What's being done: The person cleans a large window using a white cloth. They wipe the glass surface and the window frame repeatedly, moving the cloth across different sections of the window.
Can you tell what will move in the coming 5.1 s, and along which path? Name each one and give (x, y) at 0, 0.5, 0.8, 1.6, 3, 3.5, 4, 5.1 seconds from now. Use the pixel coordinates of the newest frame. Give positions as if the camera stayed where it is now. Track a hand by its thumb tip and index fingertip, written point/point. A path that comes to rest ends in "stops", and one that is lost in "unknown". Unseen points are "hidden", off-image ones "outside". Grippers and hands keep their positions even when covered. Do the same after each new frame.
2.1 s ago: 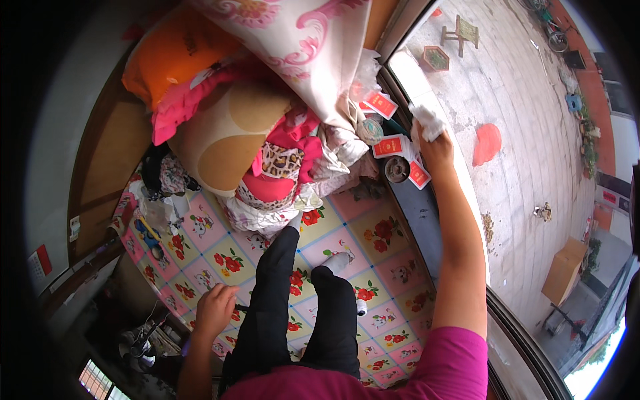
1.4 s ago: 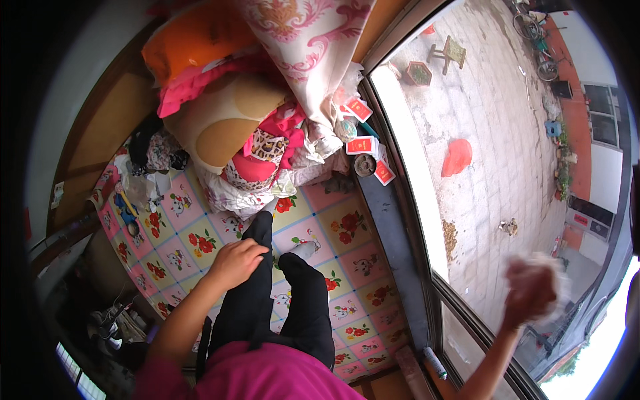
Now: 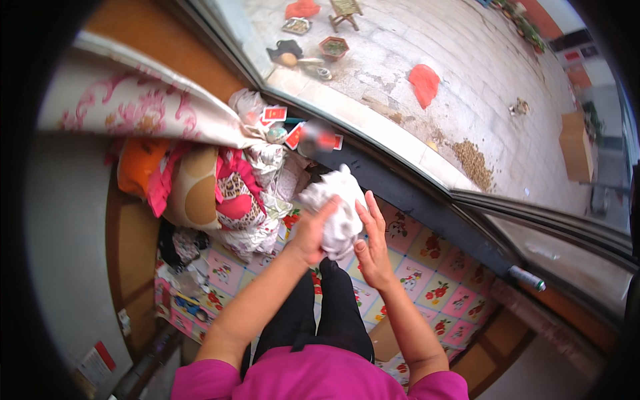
white cleaning cloth: (335, 208) (409, 182) (437, 172) hidden (379, 312) (276, 335) (242, 307) (295, 399)
right hand: (351, 240)/(363, 204) (384, 257)/(384, 250) (370, 289)/(371, 283) (377, 291)/(376, 286) (372, 320)/(379, 316) (273, 338)/(274, 338) (237, 309)/(235, 307) outside/(289, 394)

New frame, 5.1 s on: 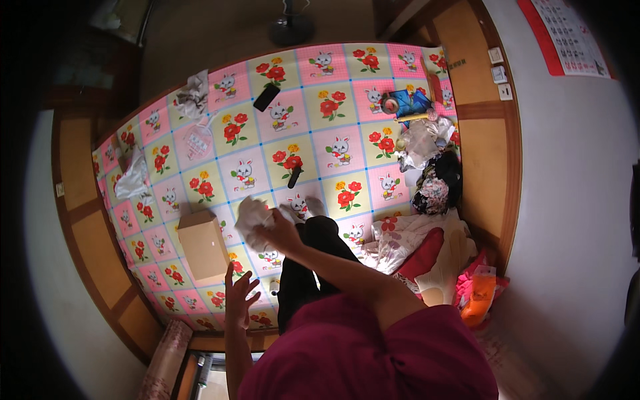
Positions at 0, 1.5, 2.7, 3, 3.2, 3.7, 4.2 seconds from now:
white cleaning cloth: (254, 222) (365, 216) (412, 185) (411, 202) (438, 196) (469, 197) (397, 293)
white paper tissue: (444, 129) (447, 130) (451, 149) (448, 154) (446, 150) (494, 109) (390, 263)
left hand: (245, 277)/(235, 265) (368, 206)/(353, 216) (418, 168)/(409, 166) (418, 178)/(406, 176) (444, 161)/(436, 165) (476, 166)/(464, 158) (371, 285)/(364, 271)
right hand: (257, 230)/(266, 215) (446, 136)/(446, 138) (457, 140)/(447, 135) (442, 150)/(439, 137) (446, 154)/(443, 139) (505, 114)/(497, 100) (404, 279)/(366, 265)

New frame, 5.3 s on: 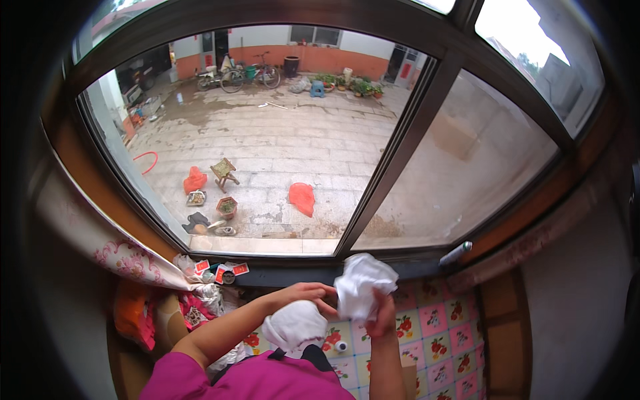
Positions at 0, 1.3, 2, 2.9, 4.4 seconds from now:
white cleaning cloth: (295, 325) (207, 309) (213, 307) (236, 322) (275, 300)
white paper tissue: (363, 284) (361, 210) (410, 62) (398, 124) (390, 171)
left hand: (322, 293)/(333, 295) (189, 278)/(204, 283) (196, 277)/(211, 280) (217, 298)/(235, 299) (279, 290)/(274, 281)
right hand: (375, 288)/(372, 277) (341, 205)/(361, 203) (375, 76)/(401, 59) (396, 131)/(395, 124) (386, 169)/(383, 165)

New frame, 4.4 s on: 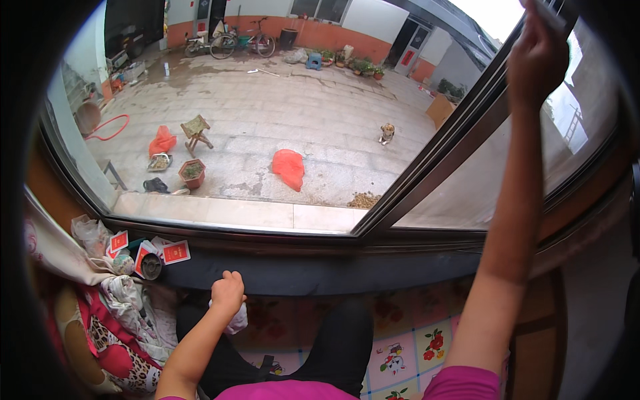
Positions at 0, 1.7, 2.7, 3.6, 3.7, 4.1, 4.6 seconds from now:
white cleaning cloth: (236, 317) (241, 311) (235, 315) (238, 319) (237, 320) (238, 317) (214, 319)
white paper tissue: (545, 12) hidden hidden (357, 235) (351, 233) (396, 168) hidden
left hand: (243, 298)/(232, 282) (251, 296)/(240, 280) (241, 295)/(232, 282) (248, 300)/(236, 285) (248, 300)/(237, 285) (246, 298)/(239, 287) (222, 293)/(205, 288)

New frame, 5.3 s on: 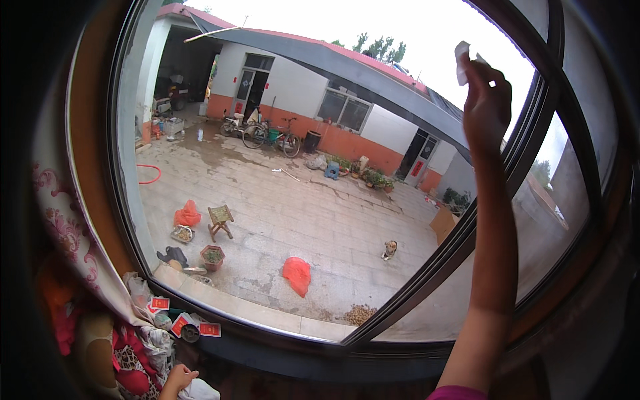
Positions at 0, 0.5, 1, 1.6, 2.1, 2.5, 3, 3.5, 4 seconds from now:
white cleaning cloth: (201, 391) outside outside outside outside outside outside outside (200, 397)
white paper tissue: (465, 61) (348, 251) (437, 181) (354, 309) (514, 135) (343, 325) (336, 328) (530, 98) (397, 291)
left hand: (196, 375)/(186, 377) (195, 384)/(185, 384) (191, 386)/(181, 387) (188, 397)/(177, 396) (198, 386)/(188, 387) (192, 389)/(179, 387) (189, 396)/(178, 394) (200, 382)/(190, 383) (196, 381)/(185, 380)
right hand: (463, 80)/(459, 61) (373, 254)/(367, 247) (431, 199)/(431, 185) (364, 311)/(359, 306) (511, 148)/(513, 137) (343, 327)/(340, 324) (343, 329)/(339, 328) (532, 91)/(539, 89) (398, 293)/(398, 290)

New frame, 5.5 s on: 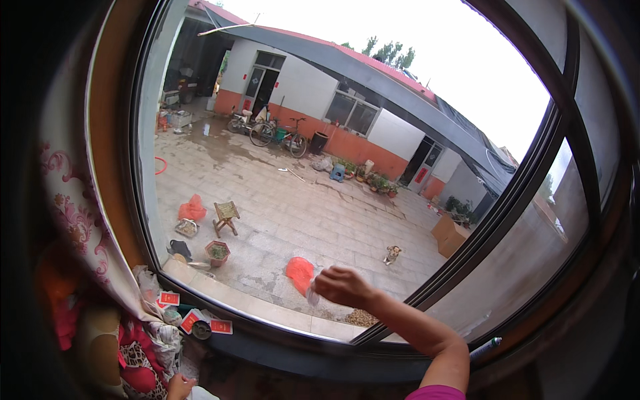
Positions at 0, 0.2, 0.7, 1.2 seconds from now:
white cleaning cloth: (202, 395) outside outside outside
white paper tissue: (314, 289) (481, 111) (314, 285) (507, 132)
right hand: (321, 273)/(324, 272) (474, 126)/(480, 123) (327, 280)/(333, 281) (509, 147)/(508, 133)

